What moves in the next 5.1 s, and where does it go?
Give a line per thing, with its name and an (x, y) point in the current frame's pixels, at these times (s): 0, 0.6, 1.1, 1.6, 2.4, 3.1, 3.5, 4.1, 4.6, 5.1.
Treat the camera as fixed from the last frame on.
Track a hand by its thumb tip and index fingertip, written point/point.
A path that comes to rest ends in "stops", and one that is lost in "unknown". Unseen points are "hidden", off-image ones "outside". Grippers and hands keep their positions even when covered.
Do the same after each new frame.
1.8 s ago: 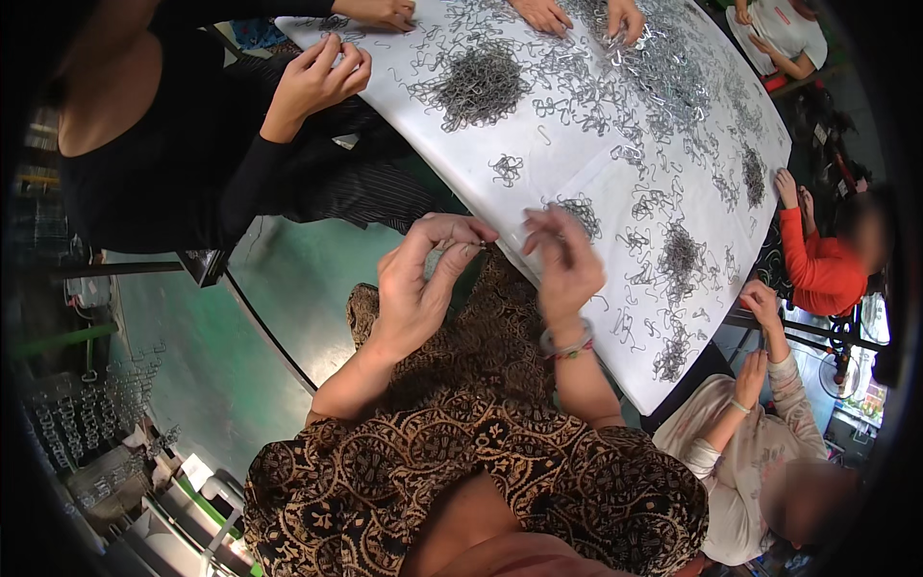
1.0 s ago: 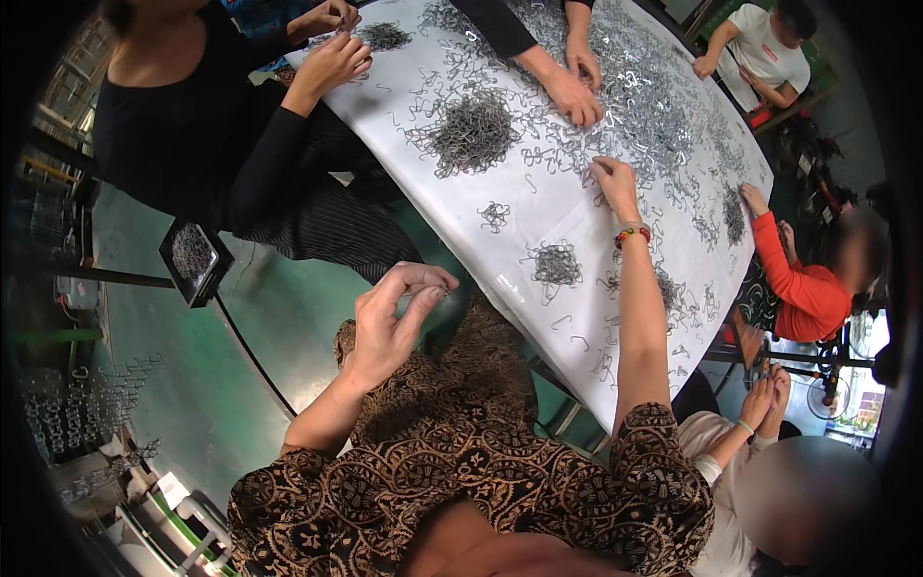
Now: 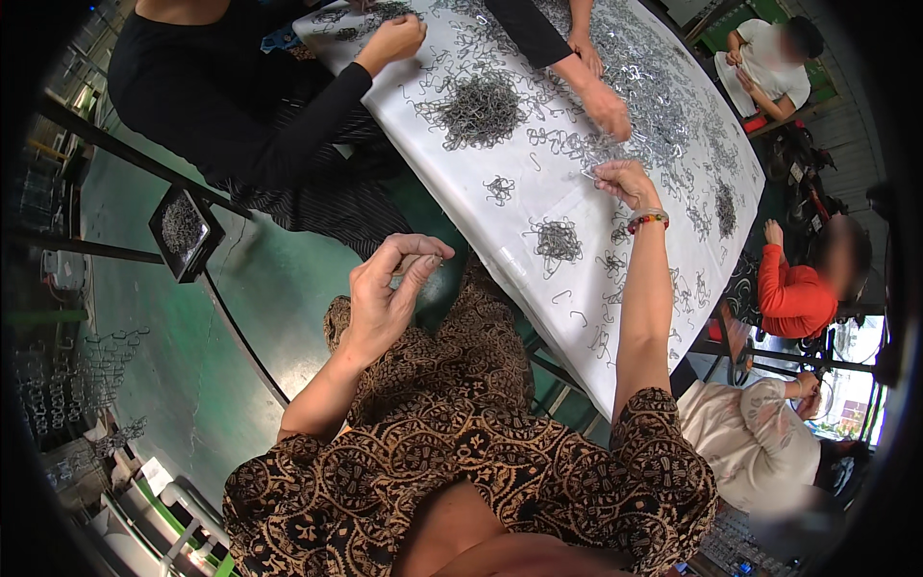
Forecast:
long chain of metal hooks: (438, 261) (430, 270) (430, 273) (428, 271) (434, 258) (447, 252) (424, 290) (452, 272) (480, 241) (473, 241)
flat silver metal hook: (593, 176) (581, 178) (571, 170) (576, 173) (481, 252) (454, 247) (430, 289) (482, 240) hidden hidden
left hand: (432, 257)/(436, 248) (424, 265)/(428, 256) (425, 269)/(426, 259) (424, 269)/(425, 259) (431, 257)/(431, 246) (432, 240)/(434, 212) (506, 151)/(513, 147) (469, 202)/(474, 197) (474, 232)/(475, 218) (467, 237)/(472, 230)
right hand: (596, 169)/(594, 169) (580, 170)/(579, 167) (568, 164)/(568, 165) (577, 171)/(579, 177) (494, 244)/(488, 242) (464, 257)/(469, 246) (434, 292)/(442, 286) (486, 252)/(500, 236) (487, 248)/(502, 235) (568, 209)/(572, 205)

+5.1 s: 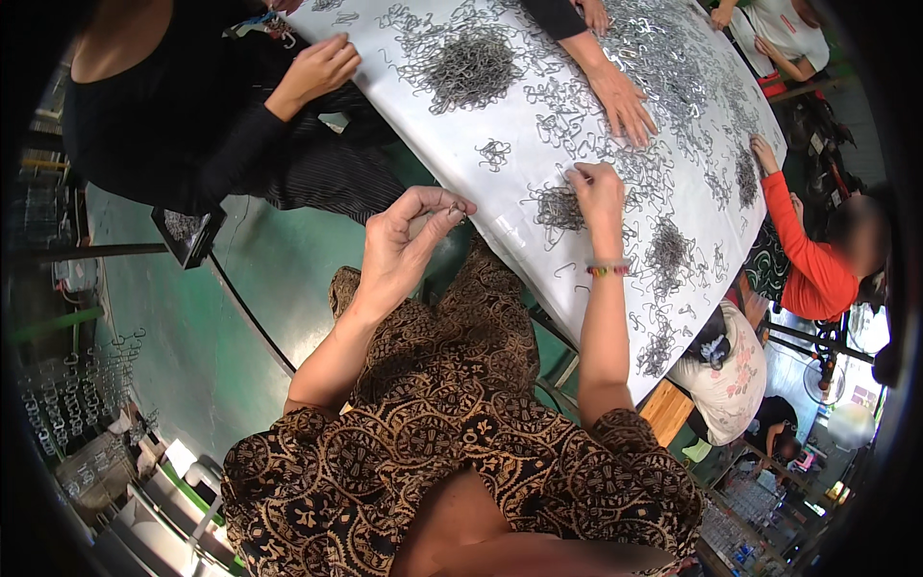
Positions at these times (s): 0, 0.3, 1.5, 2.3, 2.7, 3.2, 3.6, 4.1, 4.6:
long chain of metal hooks: (460, 215) (458, 217) (426, 253) (438, 253) (455, 251) (437, 277) (428, 290) (442, 258) (476, 223)
left hand: (453, 212)/(458, 203) (453, 217)/(458, 211) (434, 108)/(417, 100) (473, 97)/(474, 98) (473, 113)/(473, 110) (459, 82)/(460, 74) (504, 148)/(504, 142) (448, 108)/(443, 106) (468, 234)/(463, 222)
right hand: (574, 173)/(579, 168) (567, 170)/(572, 165) (446, 267)/(451, 240) (460, 255)/(466, 227) (479, 246)/(486, 219) (452, 283)/(456, 264) (442, 294)/(449, 273) (455, 264)/(463, 241) (480, 236)/(496, 208)

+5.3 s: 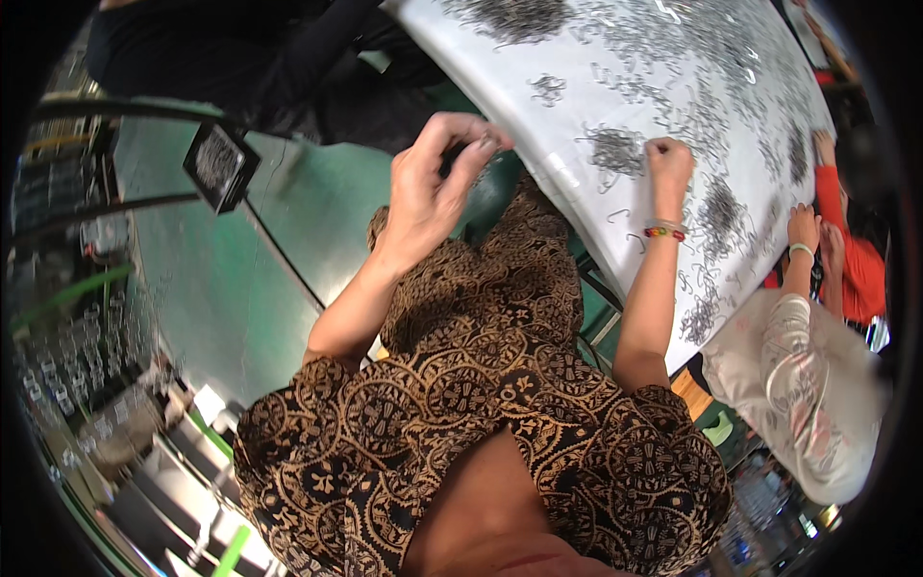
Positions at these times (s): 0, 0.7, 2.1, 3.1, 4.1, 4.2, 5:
long chain of metal hooks: (489, 143) (538, 125) (532, 136) (409, 123) (119, 385) (117, 384) (81, 307)
left hand: (482, 145)/(483, 138) (533, 132)/(530, 119) (526, 136)/(521, 121) (381, 117)/(388, 104) unknown
right hand: (647, 145)/(651, 142) (550, 110)/(554, 84) (548, 133)/(548, 123) (662, 125)/(665, 121) outside outside outside

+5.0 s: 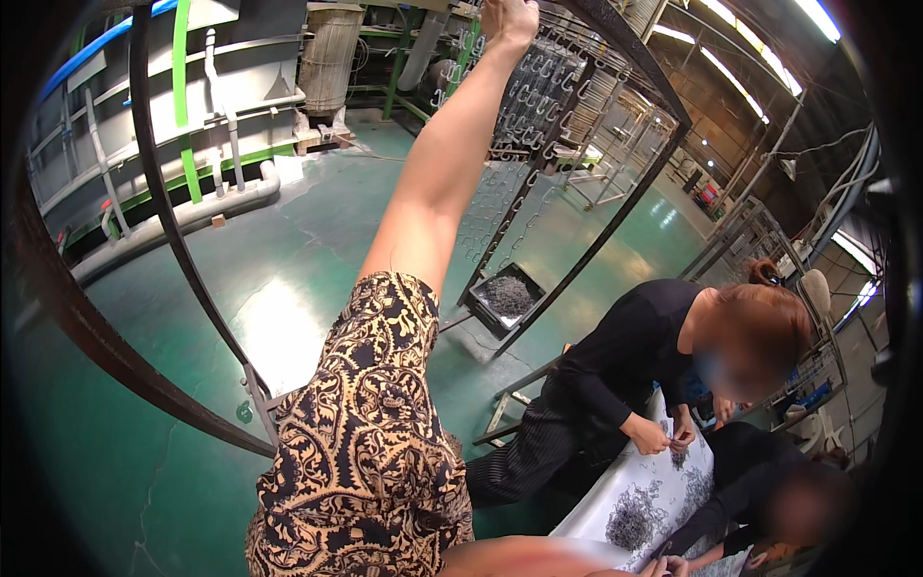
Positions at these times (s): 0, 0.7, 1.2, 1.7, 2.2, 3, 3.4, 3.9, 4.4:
left hand: outside/(514, 1) (504, 38)/(488, 34) (601, 545)/(602, 542) (599, 533)/(608, 526) (613, 514)/(611, 514) (624, 512)/(618, 512) outside outside outside
right hand: (659, 561)/(664, 560) outside outside outside outside outside unknown

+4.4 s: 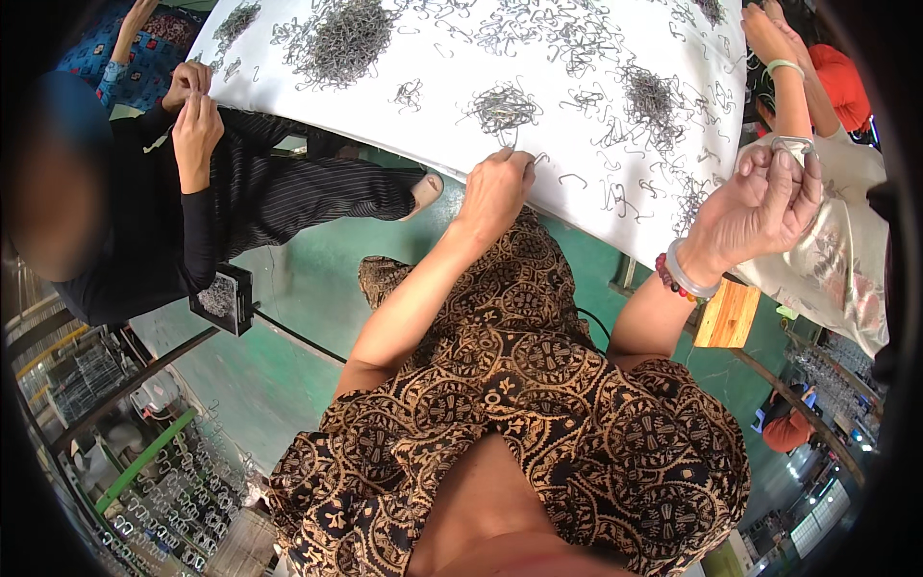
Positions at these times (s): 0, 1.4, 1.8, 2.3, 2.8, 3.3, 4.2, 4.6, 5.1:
short chain of metal hooks: (787, 146) (829, 263) (820, 226) (821, 247) (824, 249) (826, 243) (814, 227) (786, 222) (569, 151)
left hand: (529, 171)/(527, 166) (562, 205)/(571, 194) (508, 165)/(503, 157) (584, 195)/(594, 193) (591, 180)/(605, 171) (521, 139)/(535, 121) (459, 126)/(459, 111) (572, 160)/(580, 154) (519, 123)/(521, 115)
right hand: (786, 158)/(806, 150) (825, 270)/(839, 276) (813, 242)/(839, 246) (809, 252)/(840, 261) (804, 253)/(834, 257) (808, 251)/(836, 254) (795, 234)/(827, 234) (771, 220)/(812, 210) (564, 151)/(587, 109)

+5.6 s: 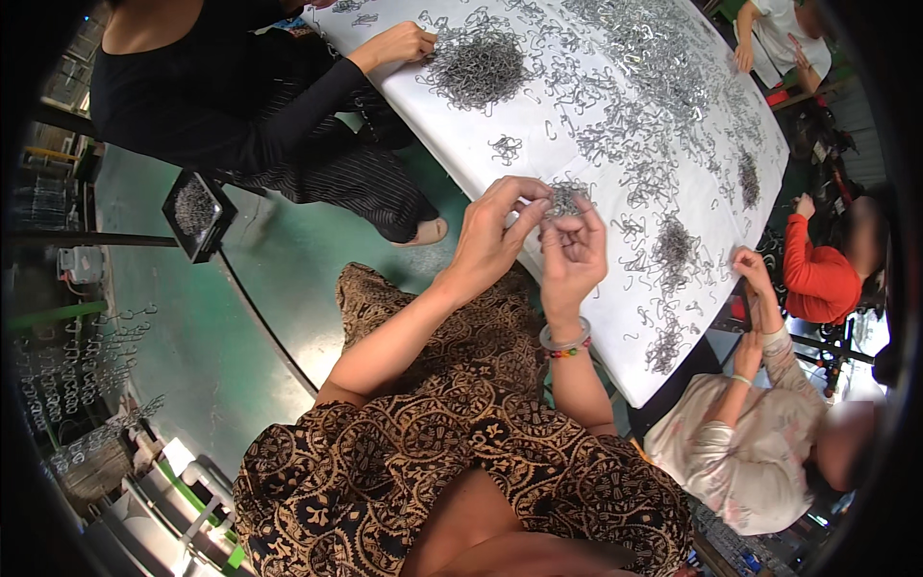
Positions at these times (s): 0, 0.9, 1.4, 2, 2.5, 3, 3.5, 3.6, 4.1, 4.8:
short chain of metal hooks: (551, 211) (478, 208) (512, 210) (520, 211) (499, 212) (501, 213) (485, 201) (475, 204) (453, 204) (487, 209)
flat silver metal hook: hidden (594, 156) (516, 203) (520, 208) (499, 212) hidden hidden hidden hidden hidden
flat silver metal hook: hidden hidden hidden hidden hidden hidden hidden hidden (515, 163) (495, 205)
left hand: (543, 204)/(543, 196) (477, 206)/(476, 199) (496, 222)/(497, 212) (480, 107)/(471, 109) (449, 101)/(445, 101) (476, 219)/(479, 212) (472, 200)/(478, 196) (462, 199)/(467, 196) (450, 197)/(453, 192) (463, 156)/(466, 140)
right hand: (545, 223)/(571, 195) (596, 161)/(595, 153) (524, 212)/(537, 191) (525, 217)/(539, 198) (506, 221)/(517, 202) (509, 231)/(522, 211) (555, 181)/(555, 166) (559, 151)/(558, 146) (520, 171)/(520, 164) (504, 208)/(509, 207)

